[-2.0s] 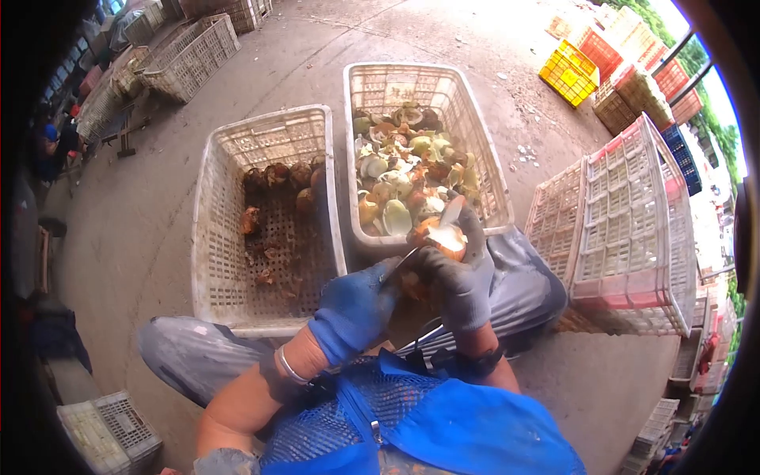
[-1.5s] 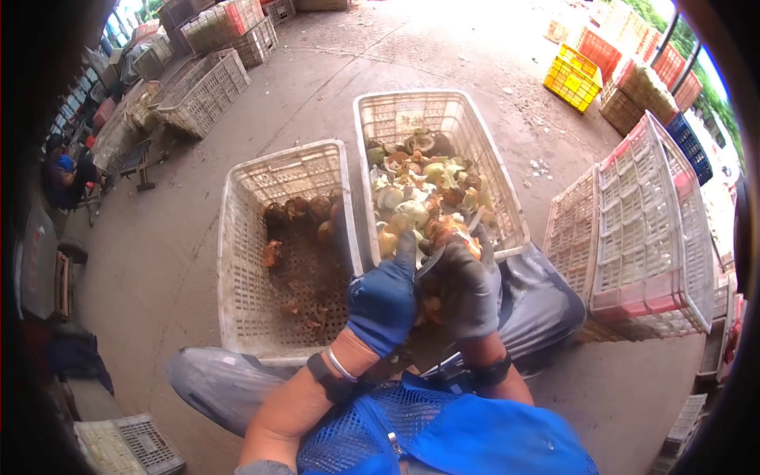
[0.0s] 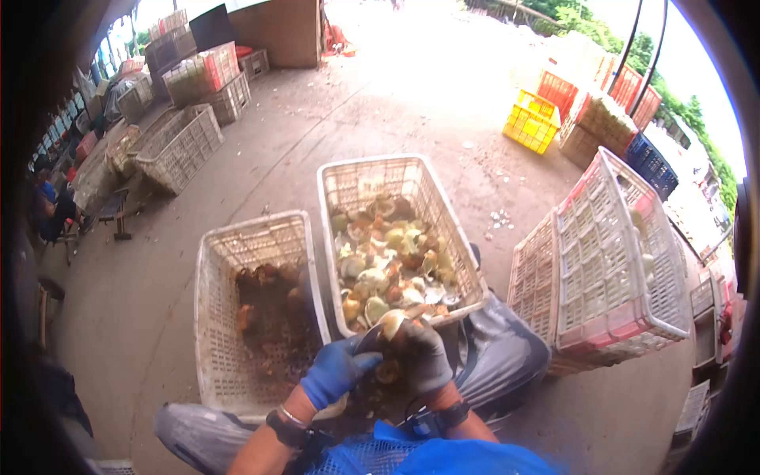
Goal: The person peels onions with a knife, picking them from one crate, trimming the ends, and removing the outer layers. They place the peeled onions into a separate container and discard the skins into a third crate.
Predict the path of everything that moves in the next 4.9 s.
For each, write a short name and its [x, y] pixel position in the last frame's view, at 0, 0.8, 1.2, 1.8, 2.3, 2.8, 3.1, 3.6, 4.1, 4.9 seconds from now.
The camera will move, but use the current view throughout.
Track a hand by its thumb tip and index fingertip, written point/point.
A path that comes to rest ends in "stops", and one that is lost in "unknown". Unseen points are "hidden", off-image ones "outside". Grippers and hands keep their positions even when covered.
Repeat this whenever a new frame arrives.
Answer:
curved knife with wooden handle: [366, 341] [367, 330] [380, 336] [398, 344] [392, 344] [383, 348] [377, 350] [368, 343] [368, 349] hidden
pale green-white onion: [395, 328] [386, 332] [414, 316] [410, 326] [412, 324] [401, 336] [398, 347] [402, 342] [391, 357] [409, 350]
left hand: [377, 356]/[375, 328] [372, 335]/[365, 330] [369, 308]/[367, 274] [381, 342]/[394, 307] [368, 342]/[390, 312] [352, 343]/[369, 318] [356, 355]/[376, 323] [355, 351]/[362, 331] [353, 361]/[362, 341] [390, 353]/[388, 341]
right hand: [405, 331]/[397, 322] [375, 343]/[372, 325] [435, 309]/[398, 301] [431, 321]/[403, 312] [432, 319]/[407, 315] [416, 333]/[390, 329] [404, 348]/[394, 329] [404, 350]/[402, 318] [389, 374]/[391, 318] [399, 353]/[397, 330]

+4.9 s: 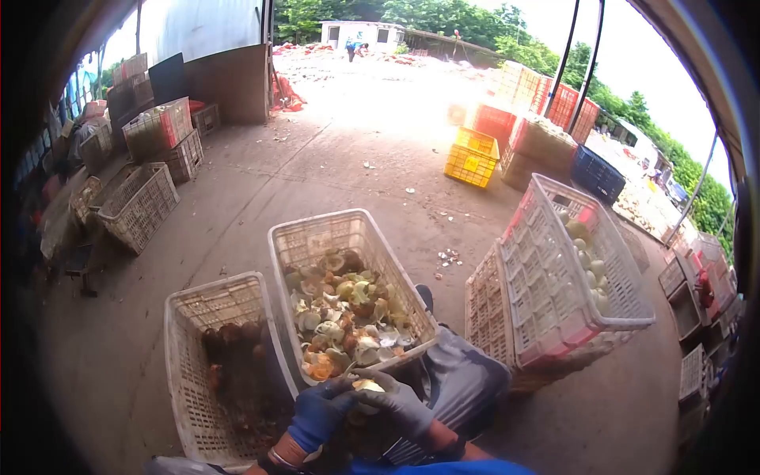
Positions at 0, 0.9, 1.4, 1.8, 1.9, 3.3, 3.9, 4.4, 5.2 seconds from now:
curved knife with wooden handle: hidden [353, 402] [347, 398] hidden hidden hidden hidden [134, 384] [95, 421]
pale green-white onion: [368, 389] [371, 383] [361, 387] [358, 388] [358, 391] [366, 364] [459, 302] hidden hidden
left hand: [352, 395]/[349, 384] [337, 408]/[339, 378] [341, 407]/[335, 372] [334, 402]/[339, 375] [338, 406]/[346, 398] [335, 350]/[337, 355] [309, 370]/[307, 364] [121, 354]/[122, 339] [106, 419]/[112, 409]
right hand: [358, 393]/[355, 374] [384, 373]/[360, 362] [361, 390]/[352, 364] [350, 397]/[350, 364] [357, 393]/[350, 367] [355, 375]/[365, 336] [481, 299]/[456, 288] [363, 289]/[339, 282] [203, 372]/[206, 361]

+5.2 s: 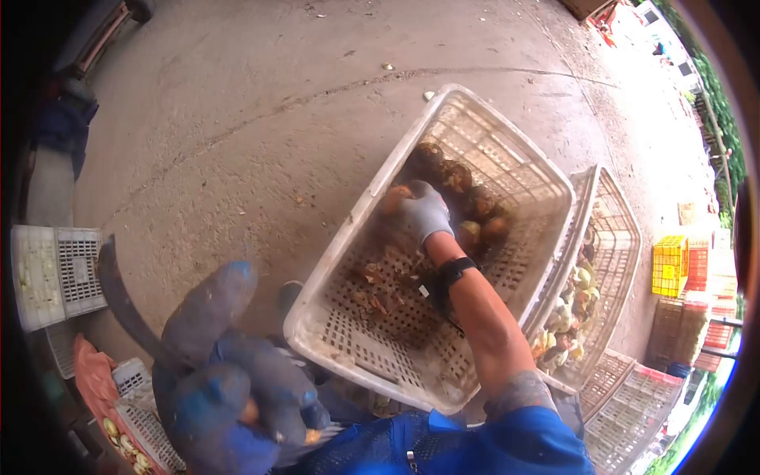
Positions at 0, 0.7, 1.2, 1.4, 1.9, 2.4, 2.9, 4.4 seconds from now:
curved knife with wooden handle: [145, 332] [253, 376] [215, 379] [291, 363] [555, 418] [569, 445] hidden [560, 421]
yellow onion with orange skin: [395, 201] [392, 237] [381, 245] [406, 247] [579, 427] [574, 426] [582, 430] [575, 414]
left hand: [207, 361]/[227, 267] [336, 382]/[339, 286] [309, 400]/[309, 280] [380, 382]/[356, 277] [565, 444]/[575, 396] [558, 433]/[600, 417] [541, 376]/[569, 361] [542, 424]/[579, 408]
right hand: [401, 198]/[410, 184] [409, 230]/[417, 212] [380, 248]/[389, 232] [419, 244]/[402, 234] [566, 455]/[604, 391] [560, 446]/[595, 400] [584, 444]/[601, 407] [580, 427]/[585, 394]

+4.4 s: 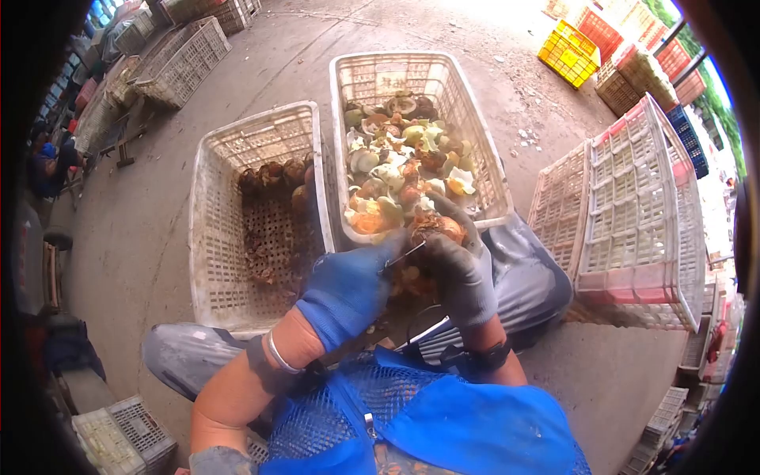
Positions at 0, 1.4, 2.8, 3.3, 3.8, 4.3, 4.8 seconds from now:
curved knife with wooden handle: [404, 255] hidden [393, 208] [347, 205] [366, 215] [384, 224] [400, 232]
yellow onion with orange skin: [436, 235] [417, 253] [434, 251] [429, 224] [424, 228] [450, 213] [451, 209]
left hand: [381, 273]/[407, 225] [382, 263]/[403, 217] [390, 233]/[389, 222] [372, 229]/[372, 213] [400, 229]/[407, 206] [391, 190]/[396, 164] [391, 236]/[409, 209]
right hand: [434, 242]/[431, 208] [412, 268]/[411, 205] [442, 269]/[427, 210] [429, 246]/[430, 180] [415, 256]/[411, 229] [463, 216]/[439, 207] [465, 206]/[441, 207]

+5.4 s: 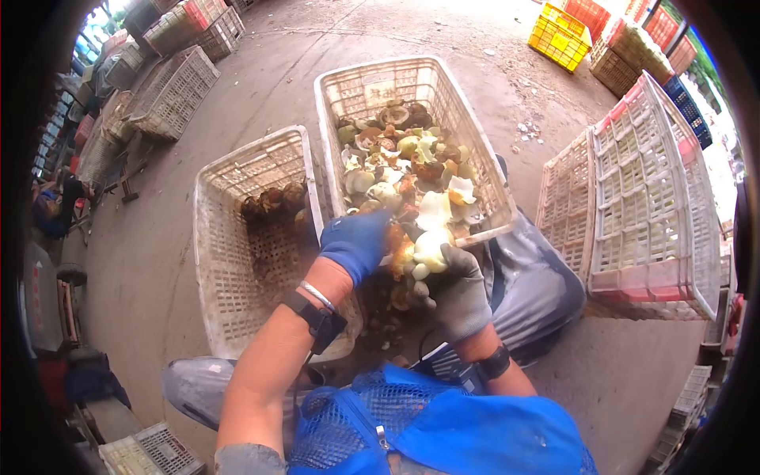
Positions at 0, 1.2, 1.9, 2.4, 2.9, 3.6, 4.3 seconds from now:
yellow onion with orange skin: [433, 249] [418, 260] [423, 241] [407, 240] [412, 243] [419, 255] [396, 268]
left hand: [387, 230]/[396, 207] [364, 262]/[380, 239] [386, 272]/[406, 244] [364, 253]/[385, 215] [377, 234]/[388, 204] [363, 243]/[370, 222] [389, 278]/[392, 242]
right hand: [453, 246]/[424, 249] [431, 279]/[422, 262] [428, 259]/[411, 235] [407, 267]/[387, 224] [403, 263]/[406, 206] [415, 261]/[415, 202] [384, 292]/[370, 254]

